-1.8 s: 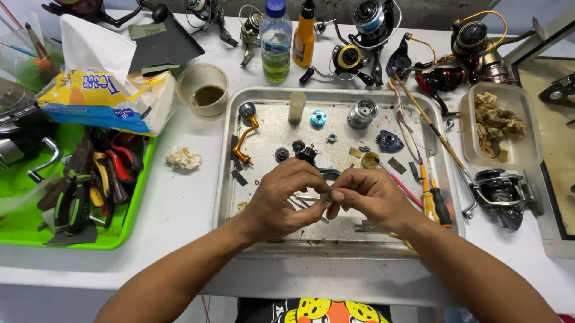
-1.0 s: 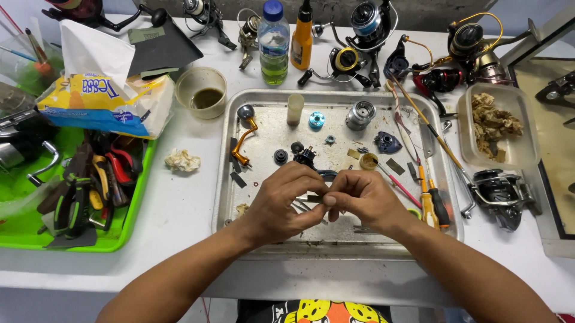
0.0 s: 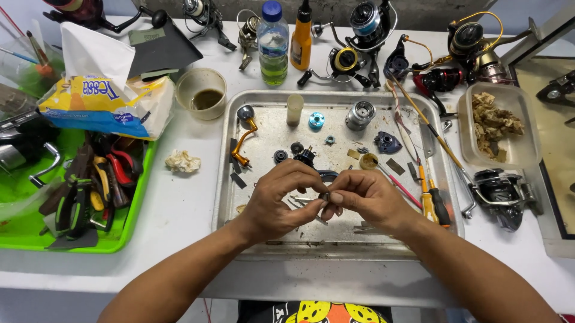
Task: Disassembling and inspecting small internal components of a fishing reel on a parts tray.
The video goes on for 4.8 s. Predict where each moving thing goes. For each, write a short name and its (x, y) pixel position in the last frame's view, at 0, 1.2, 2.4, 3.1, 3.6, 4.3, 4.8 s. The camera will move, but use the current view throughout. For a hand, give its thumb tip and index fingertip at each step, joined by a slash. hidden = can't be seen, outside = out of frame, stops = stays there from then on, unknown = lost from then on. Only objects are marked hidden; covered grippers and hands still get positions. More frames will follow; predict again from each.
left hand: (325, 197)/(325, 189) (328, 201)/(329, 196) (332, 205)/(331, 203) (331, 202)/(330, 198) (329, 203)/(331, 198) (327, 200)/(326, 194) (326, 198)/(328, 189)
right hand: (327, 197)/(325, 203) (328, 204)/(326, 201) (326, 214)/(327, 208) (330, 202)/(327, 202) (327, 203)/(326, 202) (331, 198)/(325, 198) (336, 193)/(337, 192)

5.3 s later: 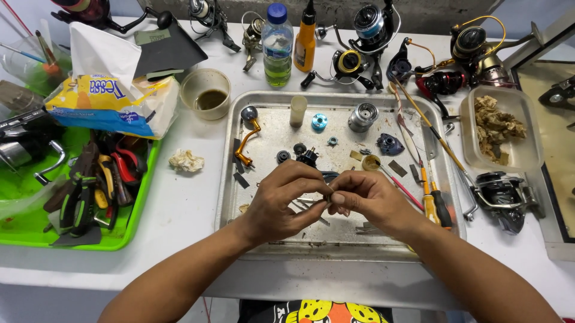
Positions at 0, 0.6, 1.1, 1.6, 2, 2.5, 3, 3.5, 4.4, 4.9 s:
left hand: (328, 198)/(332, 190) (329, 202)/(331, 198) (334, 207)/(334, 204) (330, 201)/(330, 199) (333, 204)/(334, 202) (331, 202)/(333, 200) (328, 203)/(329, 196) (327, 198)/(327, 191) (330, 203)/(330, 196) (334, 203)/(333, 199)
right hand: (331, 195)/(323, 195) (330, 199)/(325, 200) (326, 210)/(329, 206) (329, 205)/(328, 206) (326, 207)/(328, 206) (326, 204)/(328, 206) (331, 201)/(327, 208) (337, 196)/(337, 197) (330, 201)/(325, 206) (333, 201)/(329, 206)

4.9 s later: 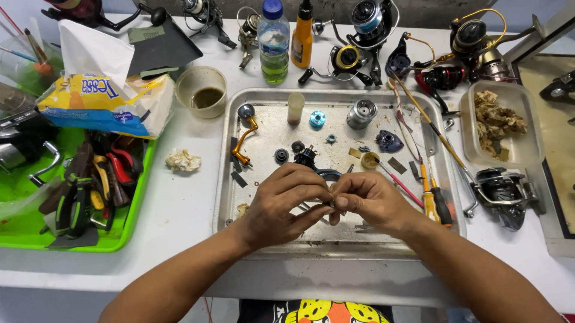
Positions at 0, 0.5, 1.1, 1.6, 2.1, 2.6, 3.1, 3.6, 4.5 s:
right hand: (331, 201)/(327, 206) (330, 204)/(326, 203) (325, 212)/(326, 204) (324, 211)/(326, 211) (324, 213)/(330, 211) (326, 204)/(327, 209) stops

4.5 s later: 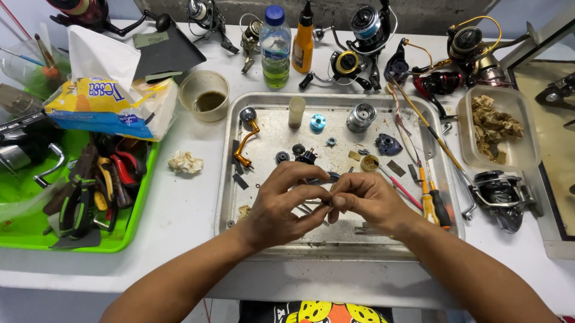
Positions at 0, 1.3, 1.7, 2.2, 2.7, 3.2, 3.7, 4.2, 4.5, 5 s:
small silver metal sleeve: (328, 202) (324, 202) hidden hidden hidden (321, 195) (319, 191) (325, 197) (326, 198) (326, 205)
left hand: (329, 202)/(331, 197) (326, 203)/(328, 198) (329, 207)/(330, 204) (330, 210)/(328, 206) (332, 211)/(332, 208) (323, 201)/(318, 192) (318, 198)/(314, 189) (327, 200)/(324, 193) (327, 200)/(325, 193) (328, 205)/(328, 198)
right hand: (327, 200)/(328, 207) (326, 201)/(324, 203) (325, 212)/(328, 208) (324, 210)/(325, 214) (326, 216)/(331, 213) (335, 203)/(336, 202) (337, 196)/(331, 191) (330, 195)/(323, 196) (331, 198)/(324, 198) (327, 205)/(327, 203)

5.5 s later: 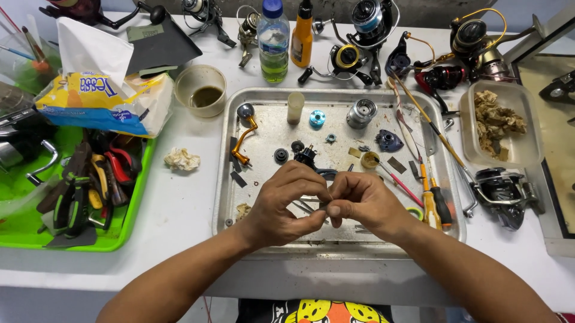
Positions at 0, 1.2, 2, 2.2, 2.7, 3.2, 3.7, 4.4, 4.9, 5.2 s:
small silver metal sleeve: (324, 206) (324, 196) (317, 186) (318, 189) (323, 203) (325, 205) (325, 202) (322, 205) (326, 201) (326, 202)
small piece of dark sandpaper: (326, 209) (334, 200) (332, 191) (338, 194) (325, 205) (328, 207) (327, 204) (320, 206) (329, 203) (328, 203)
left hand: (329, 206)/(331, 200) (326, 203)/(323, 191) (317, 192)/(316, 181) (320, 196)/(318, 183) (328, 204)/(328, 198) (326, 206)/(326, 200) (326, 203)/(325, 198) (330, 204)/(331, 200) (326, 203)/(327, 196) (328, 206)/(326, 198)
right hand: (326, 210)/(328, 204) (336, 198)/(332, 197) (336, 193)/(325, 188) (342, 196)/(339, 190) (324, 205)/(325, 200) (328, 208)/(325, 206) (323, 204)/(323, 205) (322, 211)/(327, 206) (323, 205)/(326, 205) (325, 204)/(328, 205)

